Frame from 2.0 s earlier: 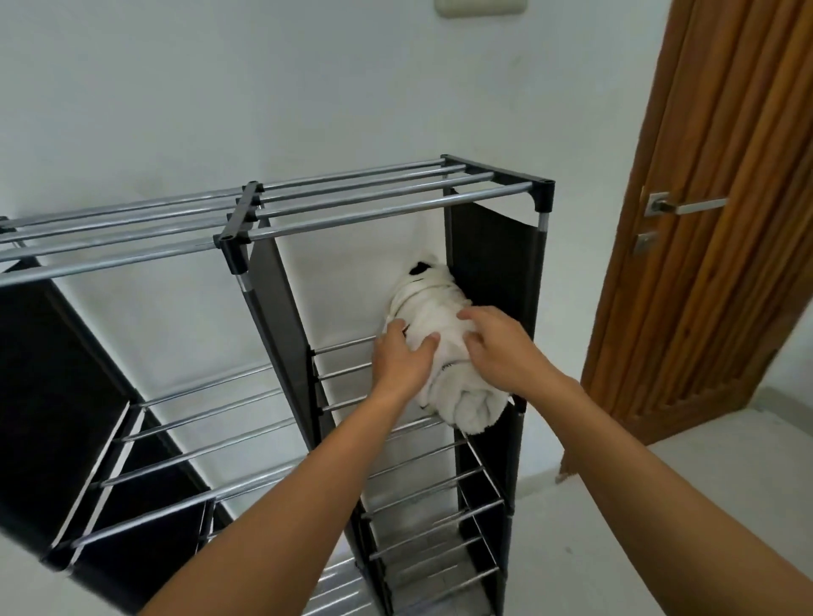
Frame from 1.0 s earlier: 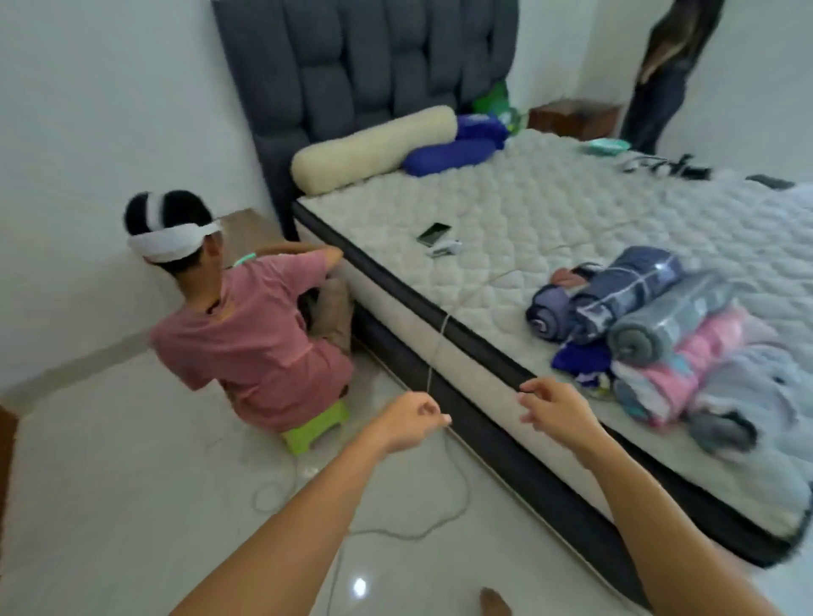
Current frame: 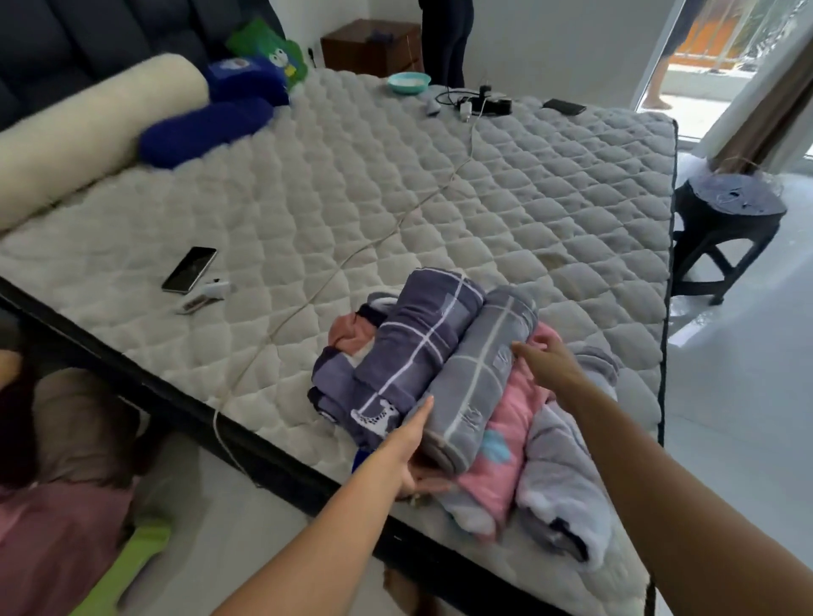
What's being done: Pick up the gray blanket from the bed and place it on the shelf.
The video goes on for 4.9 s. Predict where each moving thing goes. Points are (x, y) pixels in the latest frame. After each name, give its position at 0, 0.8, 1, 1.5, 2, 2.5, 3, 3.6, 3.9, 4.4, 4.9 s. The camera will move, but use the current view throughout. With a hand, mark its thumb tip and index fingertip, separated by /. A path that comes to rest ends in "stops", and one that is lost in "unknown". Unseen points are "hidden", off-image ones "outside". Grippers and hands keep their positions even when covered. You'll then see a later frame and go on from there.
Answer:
gray checked blanket: (479, 377) (487, 387) (472, 396) outside hidden hidden hidden hidden hidden hidden hidden
left hand: (444, 395)/(443, 437) (458, 440)/(447, 459) (449, 475)/(440, 479) outside unknown
right hand: (509, 343)/(522, 343) (524, 288)/(532, 299) (505, 283)/(516, 291) outside/(30, 493) unknown

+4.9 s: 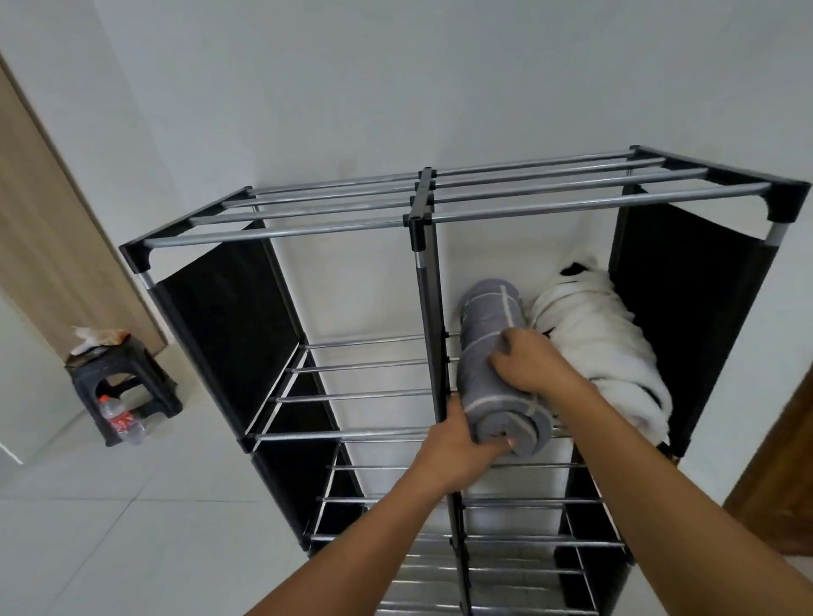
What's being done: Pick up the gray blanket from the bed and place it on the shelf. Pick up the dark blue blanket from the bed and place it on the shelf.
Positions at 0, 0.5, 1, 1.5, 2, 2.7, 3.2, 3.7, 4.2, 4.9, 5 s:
gray checked blanket: (499, 368) (482, 384) stops
dark blue checked blanket: hidden hidden hidden hidden hidden hidden hidden hidden outside (354, 364) (362, 362)
left hand: (514, 437)/(478, 402) (680, 614)/outside unknown
right hand: (495, 349)/(503, 351) outside unknown

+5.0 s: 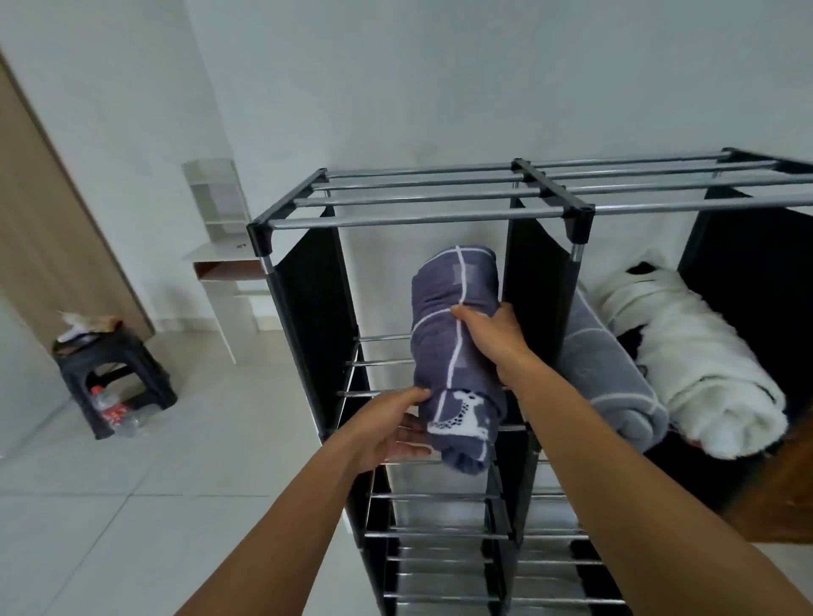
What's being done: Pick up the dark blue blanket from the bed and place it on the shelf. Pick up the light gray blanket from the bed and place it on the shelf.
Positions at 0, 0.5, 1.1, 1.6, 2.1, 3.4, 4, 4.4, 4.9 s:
dark blue checked blanket: (457, 356) (471, 364) (476, 349) (472, 347) (479, 349) stops
left hand: (432, 395)/(440, 408) (436, 384)/(435, 394) (461, 343)/(464, 335) (445, 349)/(444, 346) outside unknown
right hand: (450, 301)/(486, 301) (468, 323)/(505, 314) (467, 320)/(506, 308) (480, 357)/(484, 338) outside unknown

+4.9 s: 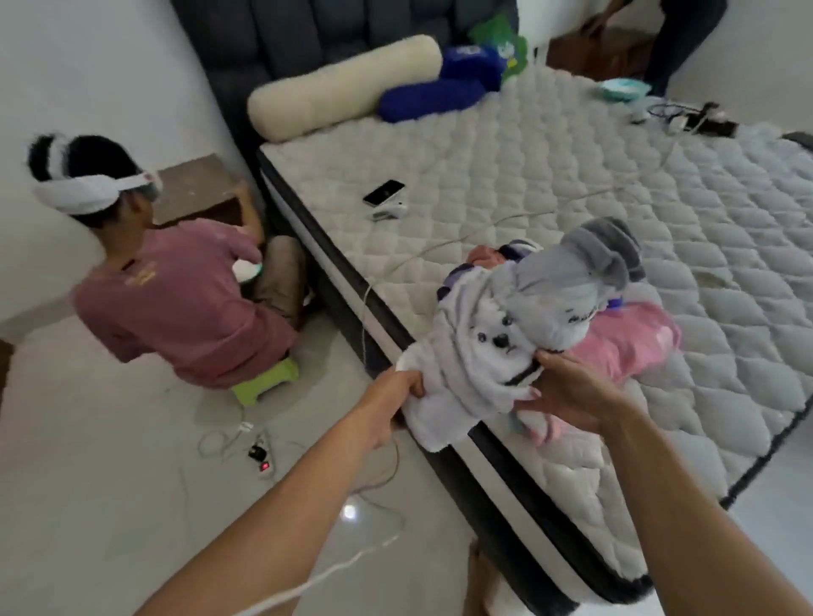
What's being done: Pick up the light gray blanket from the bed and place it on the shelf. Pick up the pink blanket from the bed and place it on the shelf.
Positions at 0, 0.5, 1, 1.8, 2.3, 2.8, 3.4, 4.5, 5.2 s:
light gray patterned blanket: (514, 333) outside hidden hidden hidden hidden hidden hidden hidden
pink dotted blanket: (620, 345) (620, 345) (620, 345) (620, 345) (620, 345) (620, 345) (620, 345) (620, 345) (595, 348)
left hand: (419, 397)/(423, 389) outside outside unknown
right hand: (530, 357)/(499, 349) outside unknown

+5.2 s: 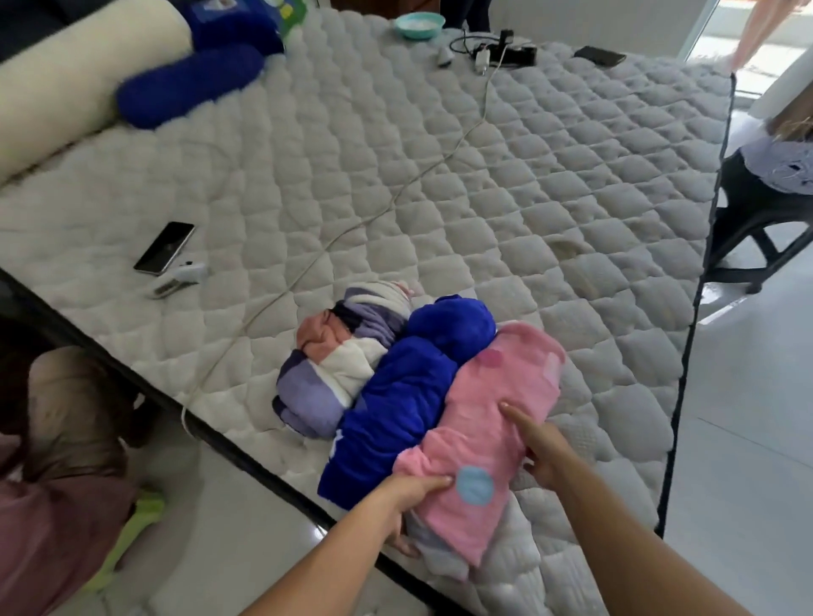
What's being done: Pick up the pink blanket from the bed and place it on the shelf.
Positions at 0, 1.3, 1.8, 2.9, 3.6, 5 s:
pink dotted blanket: (485, 438) (409, 462) hidden hidden hidden hidden
left hand: (456, 477)/(414, 487) (347, 547)/(314, 461) unknown
right hand: (494, 403)/(512, 415) (430, 409)/(421, 406) outside unknown

